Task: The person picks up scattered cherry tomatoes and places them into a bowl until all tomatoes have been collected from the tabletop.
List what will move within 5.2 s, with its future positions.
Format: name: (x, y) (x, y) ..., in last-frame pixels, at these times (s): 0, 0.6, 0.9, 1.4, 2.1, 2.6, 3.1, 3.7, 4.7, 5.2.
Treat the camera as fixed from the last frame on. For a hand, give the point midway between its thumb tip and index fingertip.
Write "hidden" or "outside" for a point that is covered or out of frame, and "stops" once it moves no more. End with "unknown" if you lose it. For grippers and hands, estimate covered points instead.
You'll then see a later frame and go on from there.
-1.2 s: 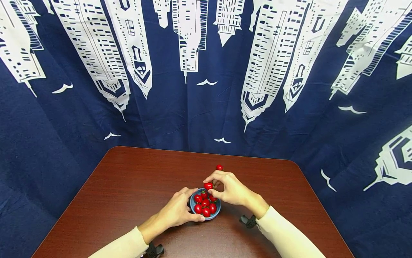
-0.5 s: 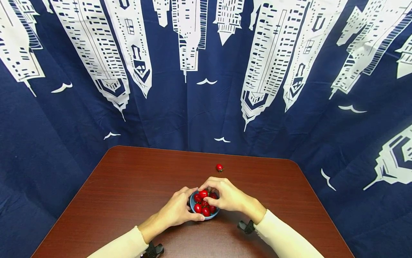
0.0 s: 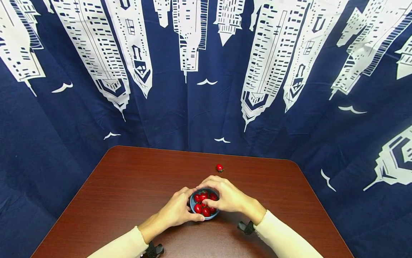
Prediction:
right hand: (204, 196) (206, 193) (208, 189) (214, 180) (220, 170) (221, 168) (221, 168) (222, 170) (221, 171) (221, 175)

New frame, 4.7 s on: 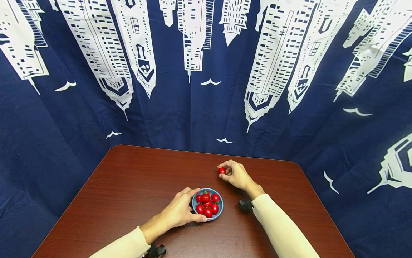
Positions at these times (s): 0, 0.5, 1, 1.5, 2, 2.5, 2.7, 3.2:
red cherry tomato: (221, 171) (222, 174) (218, 181) (215, 190) (211, 197) (209, 201) (207, 205) (208, 207)
right hand: (223, 172) (223, 176) (220, 183) (217, 192) (212, 200) stops

